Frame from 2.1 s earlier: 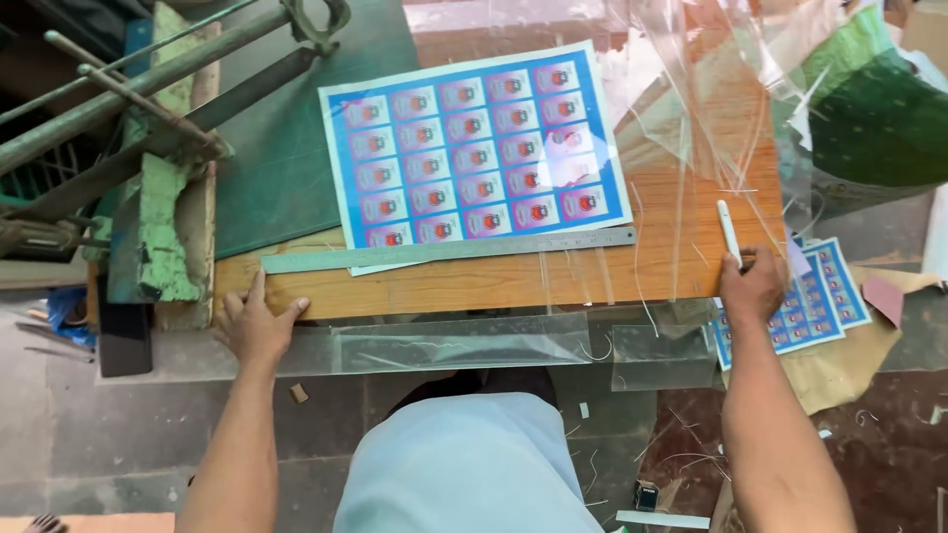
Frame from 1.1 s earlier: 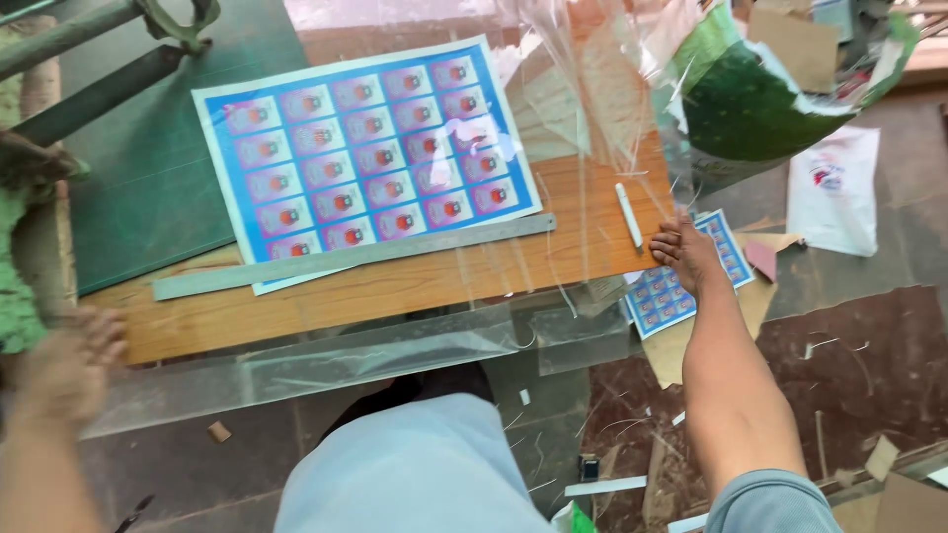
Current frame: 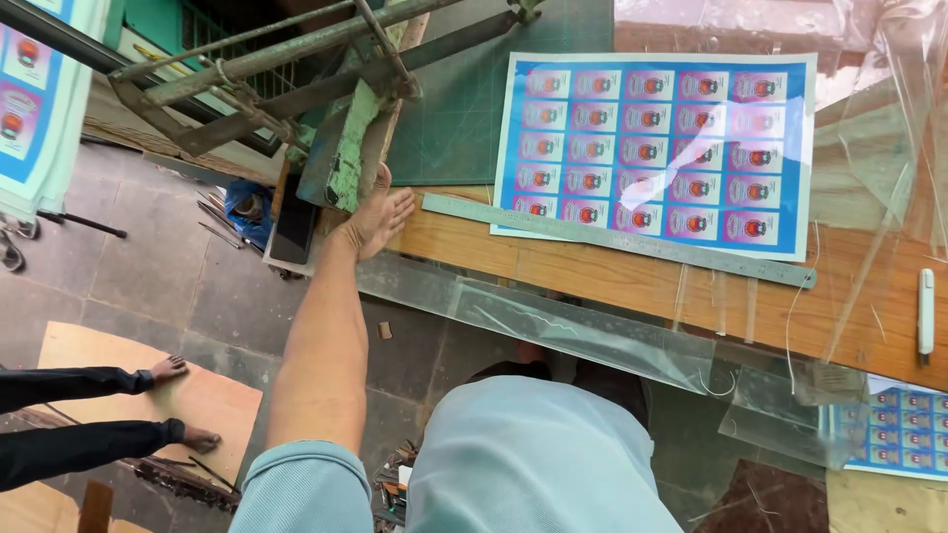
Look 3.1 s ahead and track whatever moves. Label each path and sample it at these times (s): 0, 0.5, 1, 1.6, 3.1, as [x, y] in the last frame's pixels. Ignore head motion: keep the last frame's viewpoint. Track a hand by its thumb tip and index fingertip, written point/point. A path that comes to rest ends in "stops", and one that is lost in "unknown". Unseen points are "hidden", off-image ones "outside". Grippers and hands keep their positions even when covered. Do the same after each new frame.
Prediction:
blue laminated label sheet: [653, 154] [653, 154] [653, 154] [653, 154] outside
steel ruler: [615, 240] [615, 240] [615, 240] [615, 240] [690, 271]
left hand: [376, 170]/[408, 193] [375, 230]/[399, 228] [341, 238]/[384, 253] [435, 220]/[407, 203] [587, 261]/[577, 211]

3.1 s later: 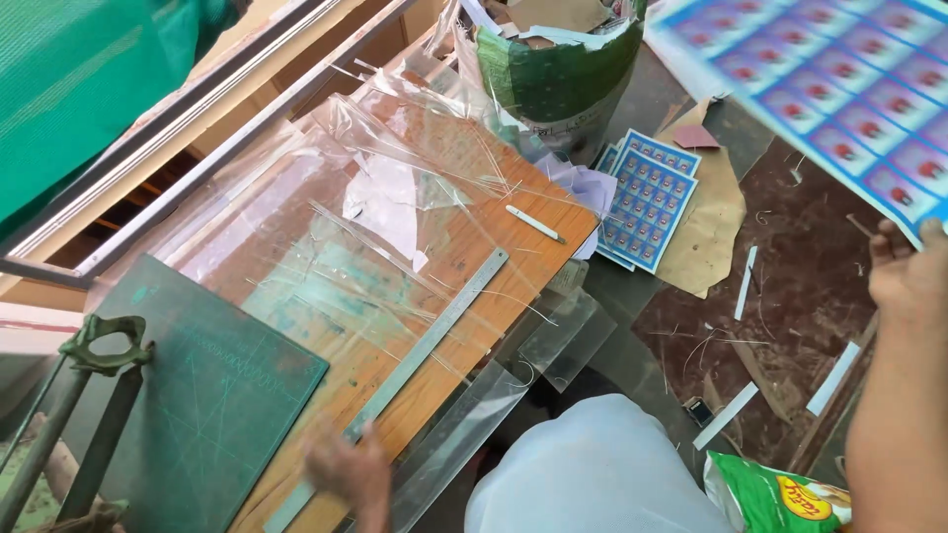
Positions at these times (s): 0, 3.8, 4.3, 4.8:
four-panel deity photo print: hidden outside outside [388, 415]
steel ruler: [397, 381] [417, 341] [417, 341] hidden

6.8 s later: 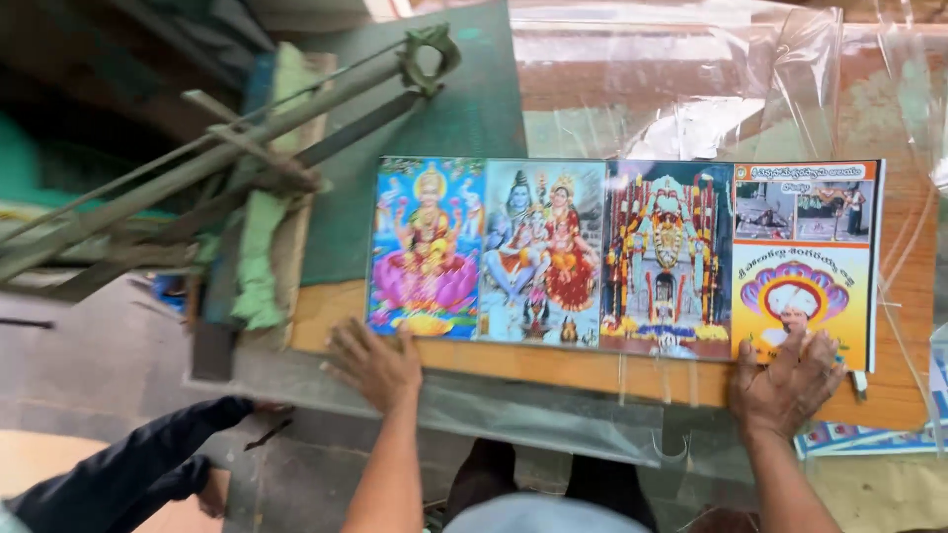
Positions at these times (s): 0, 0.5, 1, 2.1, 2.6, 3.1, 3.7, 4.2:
four-panel deity photo print: [610, 258] [604, 273] [612, 269] [606, 265] [611, 259] [614, 248] [618, 237] [613, 244]
left hand: [403, 325]/[348, 314] [403, 326]/[350, 312] [400, 325]/[359, 308] [406, 323]/[350, 310] [376, 299]/[371, 287] [386, 291]/[381, 294] [365, 292]/[368, 296] [449, 387]/[405, 326]
right hand: [743, 342]/[801, 324] [744, 346]/[795, 325] [743, 345]/[795, 324] [743, 343]/[801, 317] [733, 347]/[790, 332] [602, 367]/[638, 332] [532, 387]/[529, 351] [520, 376]/[534, 319]

